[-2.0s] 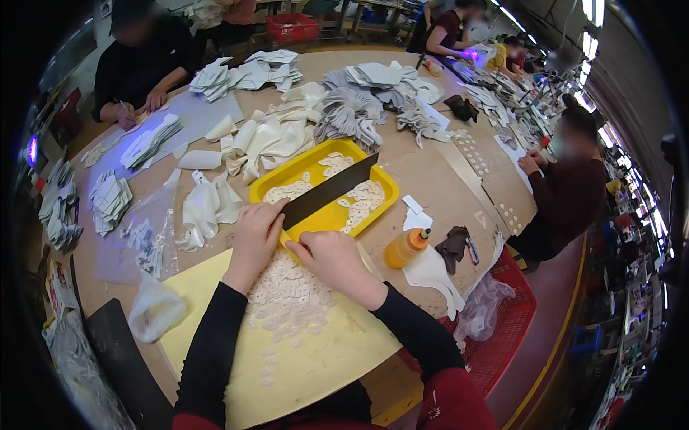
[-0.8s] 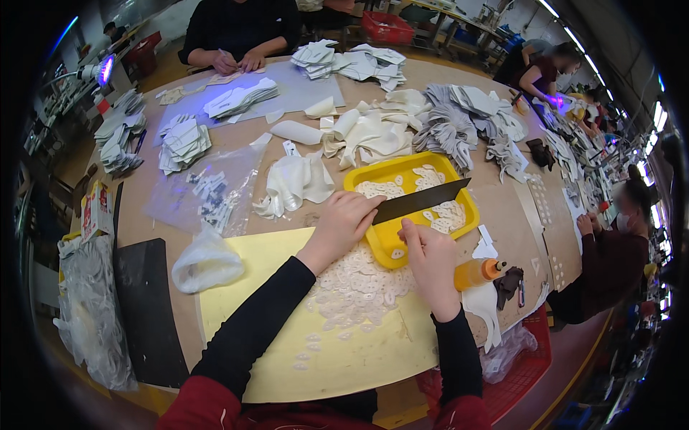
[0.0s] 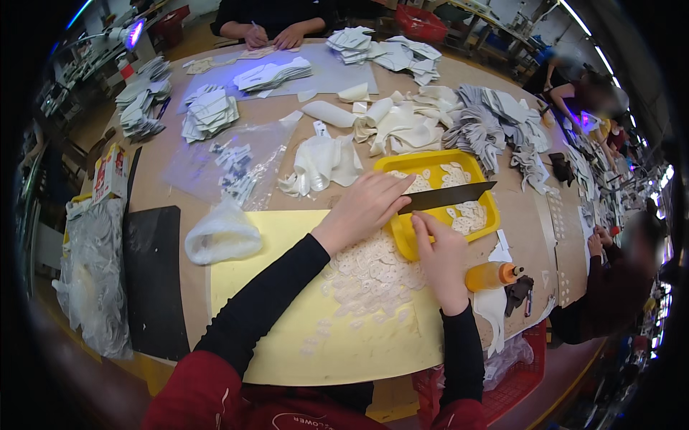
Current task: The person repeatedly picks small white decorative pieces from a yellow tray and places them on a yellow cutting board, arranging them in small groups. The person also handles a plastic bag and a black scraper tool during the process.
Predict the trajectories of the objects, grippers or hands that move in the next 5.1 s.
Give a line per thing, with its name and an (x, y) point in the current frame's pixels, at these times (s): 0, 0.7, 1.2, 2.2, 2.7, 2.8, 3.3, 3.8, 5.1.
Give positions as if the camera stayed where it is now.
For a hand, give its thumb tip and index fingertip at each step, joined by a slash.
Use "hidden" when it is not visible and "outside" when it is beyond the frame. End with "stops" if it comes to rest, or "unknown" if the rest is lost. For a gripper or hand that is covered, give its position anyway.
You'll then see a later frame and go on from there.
left hand: (404, 201)/(414, 177) (312, 359)/(317, 349) (310, 358)/(311, 340) (314, 360)/(314, 335) (311, 358)/(314, 336) (311, 357)/(315, 336) (309, 355)/(312, 337) (315, 356)/(318, 330) (324, 353)/(328, 326)
right hand: (417, 220)/(416, 217) (371, 295)/(363, 284) (339, 342)/(336, 331) (345, 331)/(348, 313) (334, 338)/(336, 322) (333, 336)/(333, 323) (347, 327)/(349, 316) (352, 330)/(350, 312) (348, 345)/(346, 325)

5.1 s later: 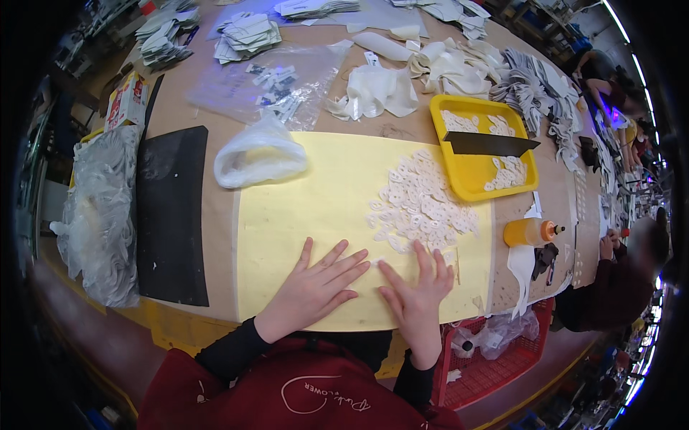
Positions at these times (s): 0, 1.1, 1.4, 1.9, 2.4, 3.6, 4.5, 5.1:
left hand: (356, 296)/(364, 266) (357, 305)/(372, 275) (356, 299)/(363, 280) (355, 296)/(362, 279) (356, 297)/(368, 267) (356, 295)/(364, 271) (353, 292)/(363, 274) (356, 294)/(364, 268)
right hand: (381, 289)/(382, 266) (377, 289)/(388, 266) (392, 249)/(400, 243) (396, 270)/(402, 258) (373, 272)/(378, 262) (384, 280)/(384, 261) (380, 257)/(373, 241) (389, 257)/(395, 237)

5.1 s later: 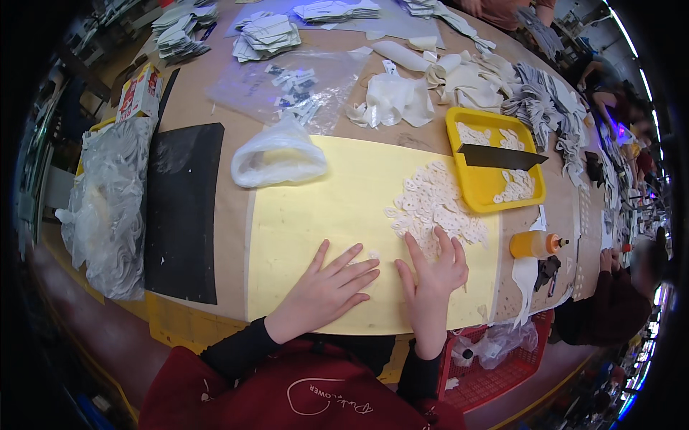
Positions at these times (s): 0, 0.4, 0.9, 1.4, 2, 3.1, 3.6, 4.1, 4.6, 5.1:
small bunch of white decorative pieces: hidden hidden hidden hidden hidden (354, 291) (328, 256) (298, 255) stops
left hand: (365, 299)/(375, 273) (363, 298)/(372, 277) (363, 295)/(370, 277) (365, 297)/(372, 275) (364, 296)/(368, 278) (370, 309)/(379, 261) (352, 285)/(372, 259) (333, 285)/(350, 264) (367, 302)/(381, 285) (383, 304)/(396, 290)
right hand: (400, 264)/(407, 244) (397, 264)/(407, 243) (391, 282)/(392, 266) (390, 283)/(395, 263) (393, 281)/(396, 266) (389, 291)/(393, 263) (440, 288)/(442, 272) (419, 278)/(425, 272) (420, 273)/(431, 262) (413, 268)/(422, 261)

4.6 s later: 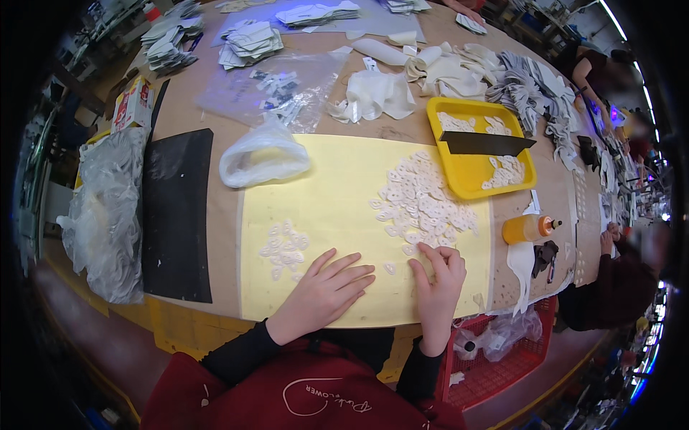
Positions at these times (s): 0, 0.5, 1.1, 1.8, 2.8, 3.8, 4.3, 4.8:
left hand: (359, 295)/(372, 278) (376, 297)/(387, 282) (370, 285)/(380, 273) (366, 281)/(374, 271) (371, 293)/(377, 270) (363, 277)/(367, 255) (359, 273)/(364, 257) (358, 293)/(368, 265)
right hand: (411, 264)/(421, 252) (404, 259)/(412, 252) (404, 258)/(413, 248) (422, 252)/(426, 250) (403, 281)/(407, 261) (386, 269)/(394, 265) (382, 271)/(386, 261) (372, 307)/(370, 286)

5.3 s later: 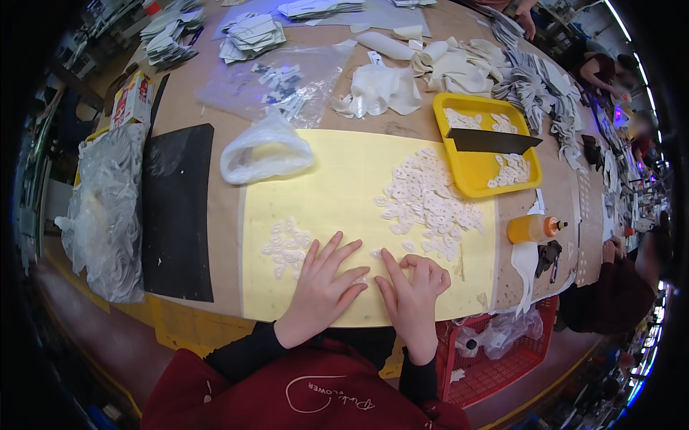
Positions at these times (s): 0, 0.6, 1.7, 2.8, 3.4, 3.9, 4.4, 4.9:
right hand: (378, 282)/(381, 262) (415, 278)/(419, 266) (397, 280)/(401, 264) (404, 257)/(406, 238) (398, 265)/(399, 252) (398, 247)/(403, 238) (398, 259)/(404, 249) (407, 235)/(415, 222)

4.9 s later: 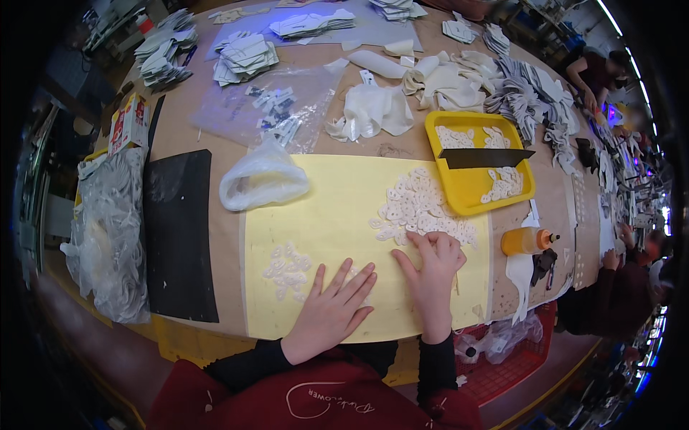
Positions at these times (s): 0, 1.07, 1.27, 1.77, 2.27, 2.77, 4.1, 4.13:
right hand: (403, 253)/(410, 240) (404, 272)/(410, 272) (399, 278)/(407, 278) (400, 280)/(404, 271) (387, 279)/(387, 267) (374, 268)/(374, 246) (396, 273)/(397, 258) (397, 277)/(398, 261)

